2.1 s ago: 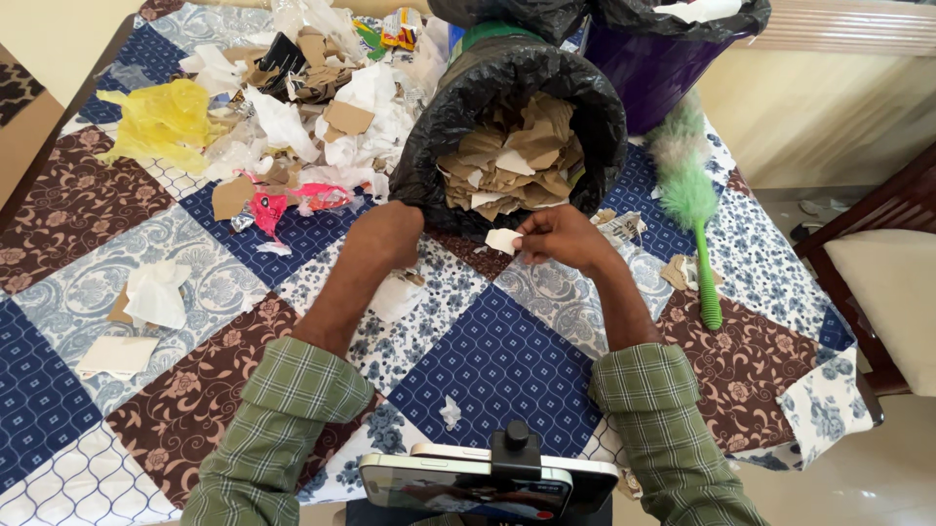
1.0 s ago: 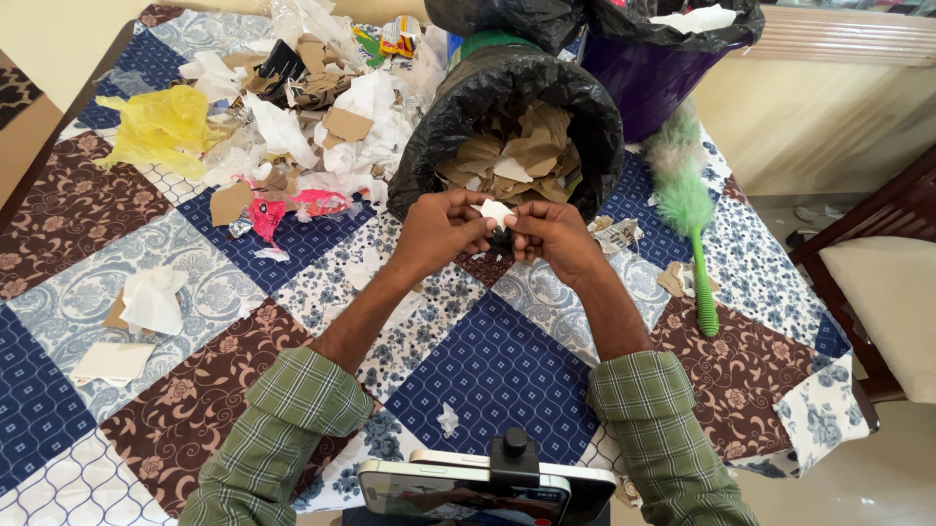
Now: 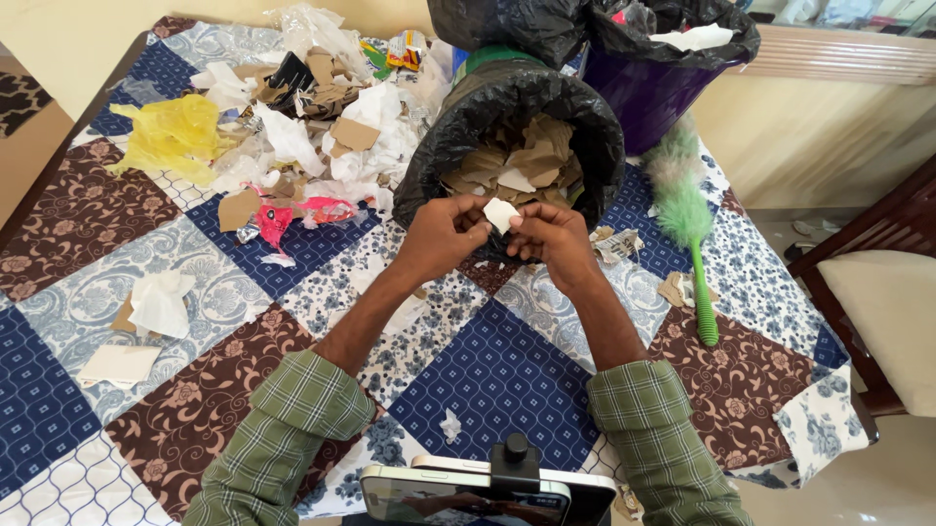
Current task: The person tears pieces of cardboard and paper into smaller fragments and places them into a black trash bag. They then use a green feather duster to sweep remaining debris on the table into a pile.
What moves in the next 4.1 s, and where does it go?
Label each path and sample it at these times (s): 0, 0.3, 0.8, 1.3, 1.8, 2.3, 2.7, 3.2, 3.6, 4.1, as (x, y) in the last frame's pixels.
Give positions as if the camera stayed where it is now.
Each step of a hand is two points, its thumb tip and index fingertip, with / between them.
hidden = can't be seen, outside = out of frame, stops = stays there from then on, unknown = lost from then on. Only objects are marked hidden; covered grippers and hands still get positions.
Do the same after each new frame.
green bin with black bag: (510, 146) (510, 146) (516, 150) (516, 156) (521, 147) (532, 86) (383, 11) outside (5, 120) (84, 110)
small white cardboard scrap: (500, 215) (499, 242) hidden hidden hidden hidden hidden hidden hidden hidden
green feather duster: (684, 218) (684, 218) (684, 218) (684, 218) (684, 218) (684, 218) (684, 218) (684, 218) (684, 218) (715, 224)
left hand: (487, 226)/(491, 205) (467, 210)/(467, 192) (433, 186)/(422, 178) (427, 212)/(417, 206) (443, 198)/(437, 190) (451, 164)/(450, 151) (335, 89)/(328, 86) (5, 122)/(3, 137) outside (104, 99)/(97, 101)
right hand: (516, 220)/(516, 220) (517, 243)/(520, 246) (585, 179)/(582, 174) (594, 215)/(591, 209) (607, 193)/(606, 190) (639, 188)/(642, 150) (616, 199)/(605, 179) (580, 198)/(570, 184) (592, 199)/(585, 187) (696, 257)/(727, 268)

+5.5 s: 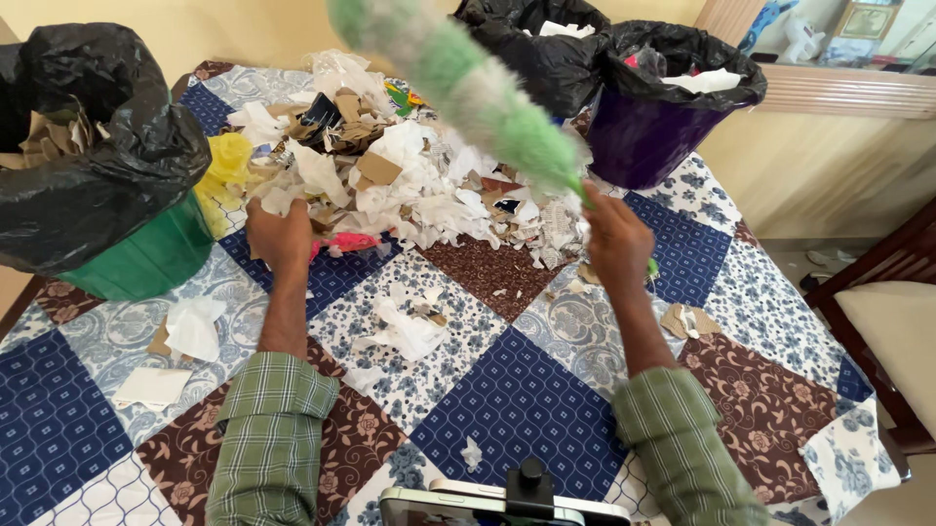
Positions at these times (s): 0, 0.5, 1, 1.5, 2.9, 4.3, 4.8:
green feather duster: (490, 105) (487, 167) (496, 203) (575, 223) (592, 208) (606, 152) (658, 157)
pile of paper and cardboard scraps: (409, 178) (408, 185) (412, 206) (470, 242) (470, 257) (468, 229) (475, 227)
pink plastic wrapper: (344, 243) (347, 242) (354, 263) (417, 289) stops
left hand: (299, 202)/(258, 200) (334, 209)/(272, 192) (369, 223)/(309, 187) (444, 262)/(428, 209) (380, 220)/(372, 210) (481, 318)/(470, 282) (473, 269)/(465, 263)
right hand: (586, 201)/(583, 183) (544, 214)/(536, 197) (557, 239)/(542, 223) (648, 268)/(638, 251) (677, 272)/(672, 260) (710, 251)/(714, 242) (755, 251)/(760, 246)

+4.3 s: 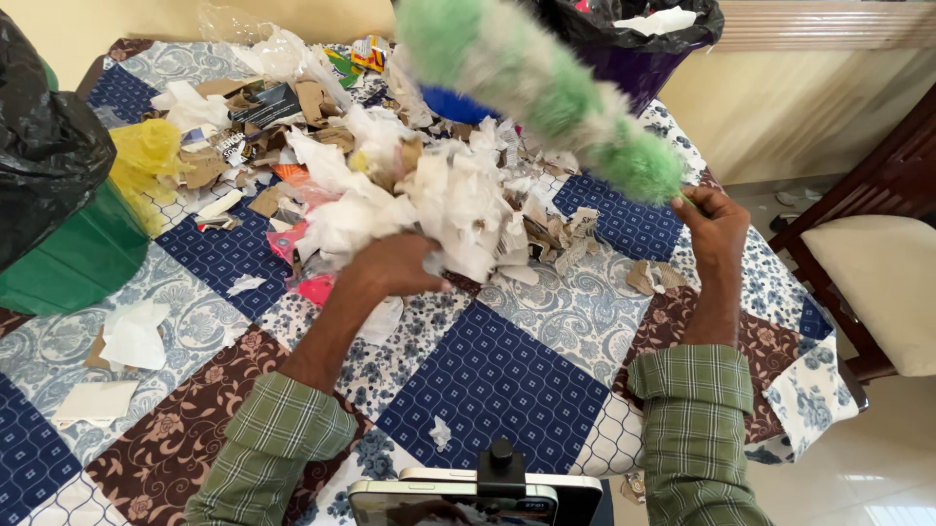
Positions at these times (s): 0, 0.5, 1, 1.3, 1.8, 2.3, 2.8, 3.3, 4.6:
green feather duster: (563, 102) (618, 105) (711, 120) (670, 97) (737, 153) (686, 197) (686, 211) stops
left hand: (444, 290)/(431, 253) (429, 240)/(420, 235) (424, 330)/(396, 334) (412, 313)/(383, 310) (403, 300)/(371, 282) (417, 302)/(387, 297) (425, 298)/(413, 253) (418, 270)/(408, 234) (413, 197)/(407, 190)
right hand: (676, 202)/(680, 192) (721, 199)/(726, 194) (732, 195)/(705, 211) (651, 161)/(637, 159) (738, 228)/(746, 227) (685, 230)/(721, 223) (557, 241)/(563, 205) (541, 212)/(545, 206) (517, 216)/(532, 206)

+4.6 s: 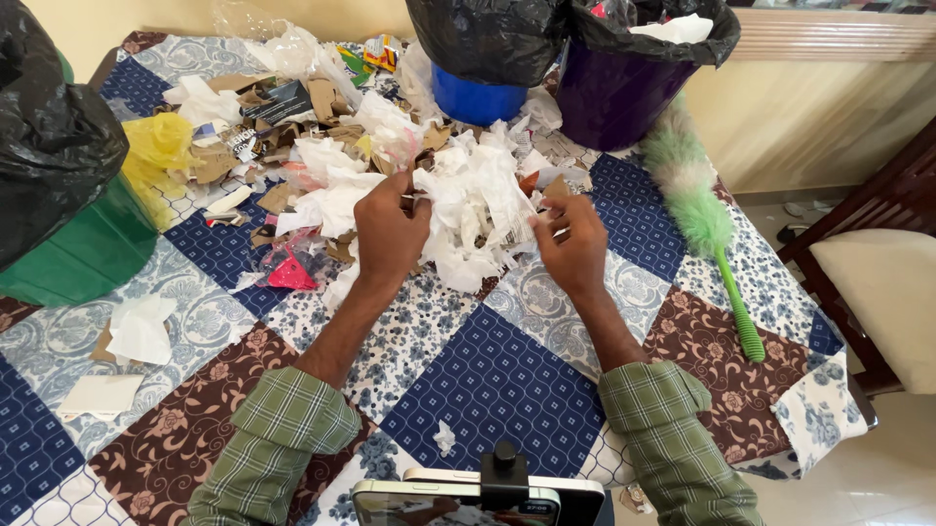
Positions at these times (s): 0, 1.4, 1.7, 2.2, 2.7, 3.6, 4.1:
pile of paper and cardboard scraps: (446, 197) (424, 196) stops
crumpled white tissue: hidden (579, 192) (581, 225) (501, 354) (494, 374) stops
left hand: (427, 198)/(421, 191) (458, 311)/(466, 296) (474, 301)/(474, 282) (466, 353)/(471, 332) (462, 312)/(467, 302) (444, 261)/(435, 234) (458, 256)/(450, 251)
right hand: (529, 219)/(544, 209) (613, 193)/(605, 186) (583, 217)/(568, 203) (507, 315)/(494, 310) (522, 268)/(506, 252) (502, 262)/(509, 250) (526, 228)/(535, 216)

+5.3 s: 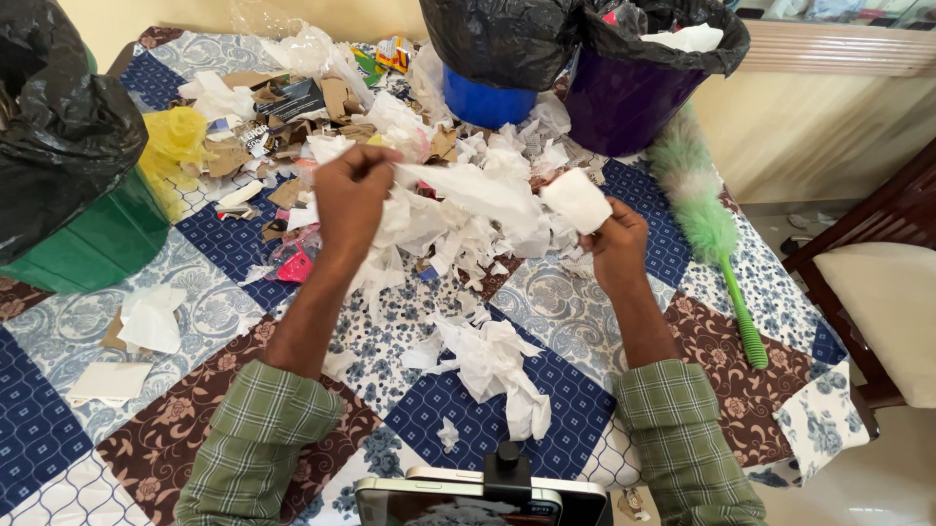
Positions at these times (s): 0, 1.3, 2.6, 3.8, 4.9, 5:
crumpled white tissue: (497, 368) (497, 368) (518, 407) hidden hidden hidden
long white tissue: (471, 193) (490, 313) hidden hidden hidden hidden
small folded white tissue: (576, 200) (494, 243) (518, 359) hidden hidden hidden
large white tissue: hidden (497, 183) (502, 196) (516, 328) (494, 350) (494, 350)
left hand: (387, 168)/(399, 157) (474, 250)/(466, 244) (489, 384)/(536, 334) (452, 278)/(453, 226) (441, 291)/(429, 281) (423, 288)/(404, 289)
right hand: (593, 213)/(586, 203) (509, 255)/(511, 242) (513, 253)/(516, 221) (575, 293)/(555, 288) (519, 264)/(520, 268) (517, 265)/(517, 268)

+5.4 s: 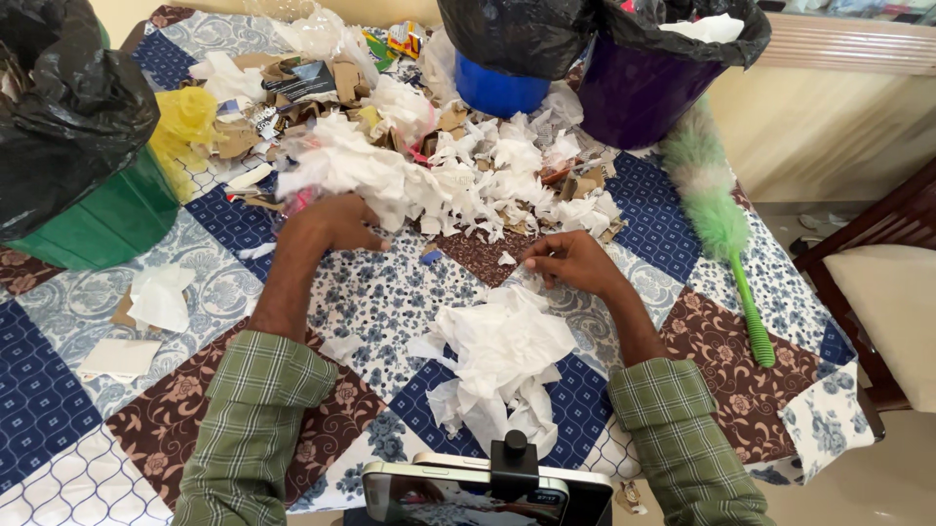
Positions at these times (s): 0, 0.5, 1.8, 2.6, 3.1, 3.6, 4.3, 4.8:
pink plastic wrapper: (300, 202) (308, 222) stops
brown cardboard strip: (588, 184) (588, 184) (632, 167) (517, 220) (532, 222) (512, 237) (521, 243) (621, 244)
left hand: (385, 249)/(375, 224) (424, 269)/(412, 272) (457, 260)/(456, 238) (513, 236)/(514, 181) (491, 242)/(516, 226) (508, 242)/(516, 210) (503, 224)/(499, 217) (496, 225)/(498, 209)
right hand: (528, 263)/(525, 262) (539, 241)/(539, 235) (635, 193)/(648, 162) (534, 232)/(529, 233) (561, 212)/(558, 219) (534, 225)/(526, 221) (531, 240)/(535, 228) (620, 251)/(616, 246)

